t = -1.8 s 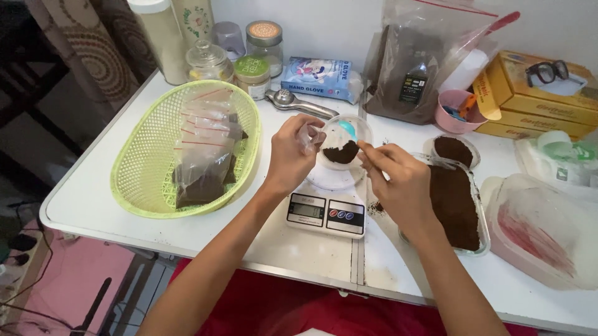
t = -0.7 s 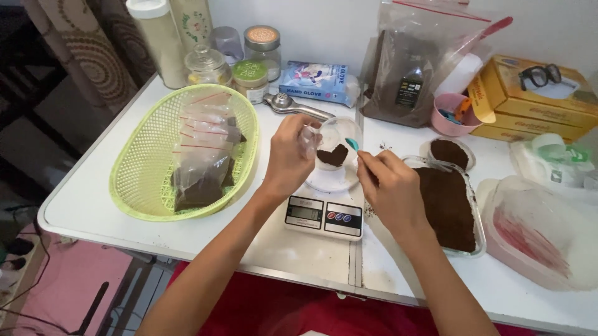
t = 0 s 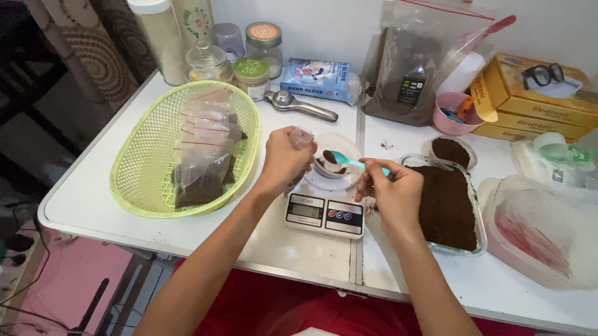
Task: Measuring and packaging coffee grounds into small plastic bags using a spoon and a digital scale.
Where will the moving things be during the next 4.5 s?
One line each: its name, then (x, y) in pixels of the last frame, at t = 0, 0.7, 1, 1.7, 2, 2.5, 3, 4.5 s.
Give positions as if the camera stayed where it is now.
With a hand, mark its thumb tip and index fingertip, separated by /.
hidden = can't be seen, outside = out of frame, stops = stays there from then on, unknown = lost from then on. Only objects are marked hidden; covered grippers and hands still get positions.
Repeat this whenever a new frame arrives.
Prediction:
turquoise plastic spoon: (357, 163) (367, 144) (347, 148) (366, 156) (354, 154) (343, 162) stops
small clear zip bag with red seal: (300, 142) (310, 143) (316, 149) (302, 146) (307, 144) (310, 143) stops
left hand: (313, 147)/(312, 141) (322, 147)/(322, 129) (327, 153)/(329, 134) (310, 145)/(310, 134) (320, 144)/(321, 135) (325, 144)/(327, 134) (322, 144)/(325, 131) (328, 142)/(327, 132)
right hand: (366, 165)/(358, 164) (382, 145)/(373, 145) (358, 148)/(350, 146) (374, 154)/(368, 152) (359, 160)/(357, 152) (356, 174)/(347, 168) (353, 178)/(349, 173) (357, 179)/(351, 174)

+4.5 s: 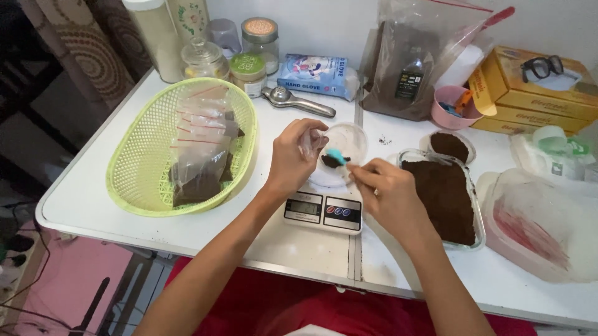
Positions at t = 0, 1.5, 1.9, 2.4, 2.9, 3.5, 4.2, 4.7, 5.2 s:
turquoise plastic spoon: (342, 161) (337, 163) (348, 158) (359, 150) (345, 155) (406, 152) (473, 196) (486, 201) (486, 201)
clear plastic cup: (341, 147) (335, 150) (334, 153) (335, 155) (333, 154) (335, 153) (374, 151) (461, 160) (467, 165)
small clear zip bag with red seal: (310, 142) (303, 138) (302, 139) (310, 142) (316, 147) (309, 144) (334, 154) (416, 144) (422, 145)
left hand: (326, 139)/(325, 129) (318, 140)/(314, 135) (316, 139)/(314, 132) (322, 147)/(322, 128) (327, 155)/(325, 134) (313, 145)/(313, 130) (352, 156)/(351, 146) (434, 156)/(433, 147) (430, 156)/(440, 149)
right hand: (355, 176)/(349, 171) (347, 169)/(344, 164) (358, 165)/(354, 159) (372, 157)/(367, 151) (351, 156)/(345, 150) (425, 141)/(413, 148) (471, 180)/(481, 186) (487, 181)/(566, 109) (467, 198)/(489, 132)

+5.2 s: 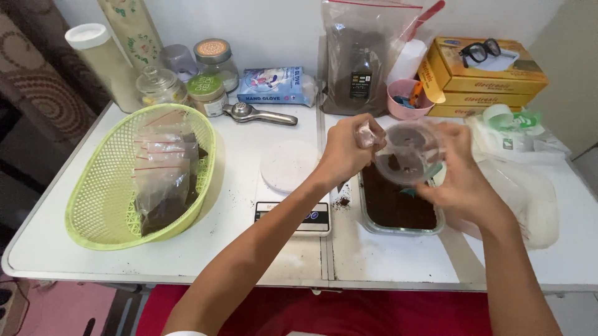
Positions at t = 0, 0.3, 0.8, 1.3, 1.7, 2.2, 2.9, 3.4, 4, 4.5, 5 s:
clear plastic cup: (408, 152) (404, 147) (404, 114) (419, 148) (456, 135) (413, 133) (387, 127) (399, 107) (297, 160) (282, 156) (282, 156)
small clear zip bag with red seal: (366, 139) (364, 138) (363, 146) (373, 145) (375, 144) (390, 149) (387, 148) (340, 135) (277, 174) (303, 164) (349, 187)
left hand: (376, 149)/(382, 141) (380, 143)/(376, 140) (376, 126)/(375, 124) (381, 156)/(389, 147) (395, 141)/(390, 132) (398, 165)/(387, 123) (411, 163)/(377, 111) (351, 142)/(338, 101) (294, 147)/(285, 150) (314, 157)/(304, 152) (348, 178)/(348, 174)
right hand: (414, 183)/(421, 119) (399, 181)/(418, 125) (386, 178)/(424, 116) (393, 178)/(444, 113) (426, 162)/(478, 93) (408, 173)/(414, 94) (410, 123)/(374, 107) (382, 141)/(417, 71) (282, 180)/(307, 133) (324, 164)/(323, 148) (361, 170)/(362, 165)

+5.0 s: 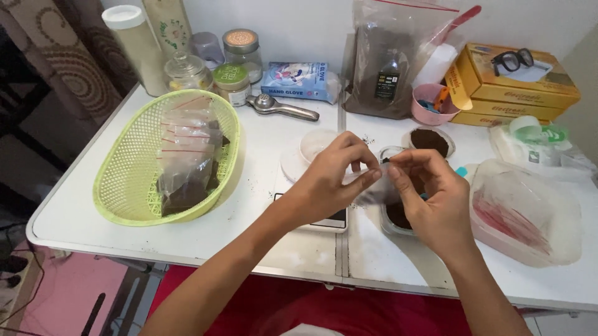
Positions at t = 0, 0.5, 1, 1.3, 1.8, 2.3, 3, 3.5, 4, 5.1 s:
small clear zip bag with red seal: (377, 184) (381, 195) (380, 198) (389, 186) (388, 175) (388, 193) (384, 200) (380, 199) (379, 206) (346, 181)
left hand: (376, 175)/(376, 170) (382, 173)/(379, 173) (380, 172)/(377, 175) (379, 169)/(376, 170) (371, 159)/(367, 160) (379, 176)/(383, 172) (380, 183)/(380, 179) (379, 175)/(375, 172) (377, 180)/(377, 179) (338, 156)/(339, 157)
right hand: (391, 168)/(393, 163) (390, 174)/(410, 157) (393, 170)/(431, 170) (409, 172)/(457, 177) (423, 171)/(462, 164) (400, 184)/(430, 167) (388, 188)/(410, 173) (386, 190)/(413, 166) (388, 186)/(414, 166) (363, 176)/(372, 136)

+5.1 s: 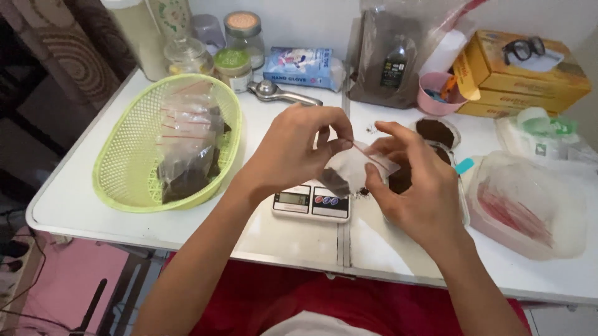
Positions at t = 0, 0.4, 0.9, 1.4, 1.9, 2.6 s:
turquoise plastic spoon: (458, 170) (458, 170) (458, 170) (458, 170) (458, 170) (445, 168)
small clear zip bag with red seal: (351, 171) (308, 146) (188, 135) (164, 157) (190, 164) (190, 164)
left hand: (344, 145)/(345, 146) (313, 120)/(306, 114) (162, 109)/(157, 108) (128, 125)/(134, 131) (186, 40)/(218, 51) (279, 114)/(289, 111)
right hand: (370, 166)/(381, 124) (315, 115)/(315, 90) (193, 113)/(197, 96) (261, 123)/(228, 115) (418, 120)/(424, 130) (440, 169)/(432, 173)

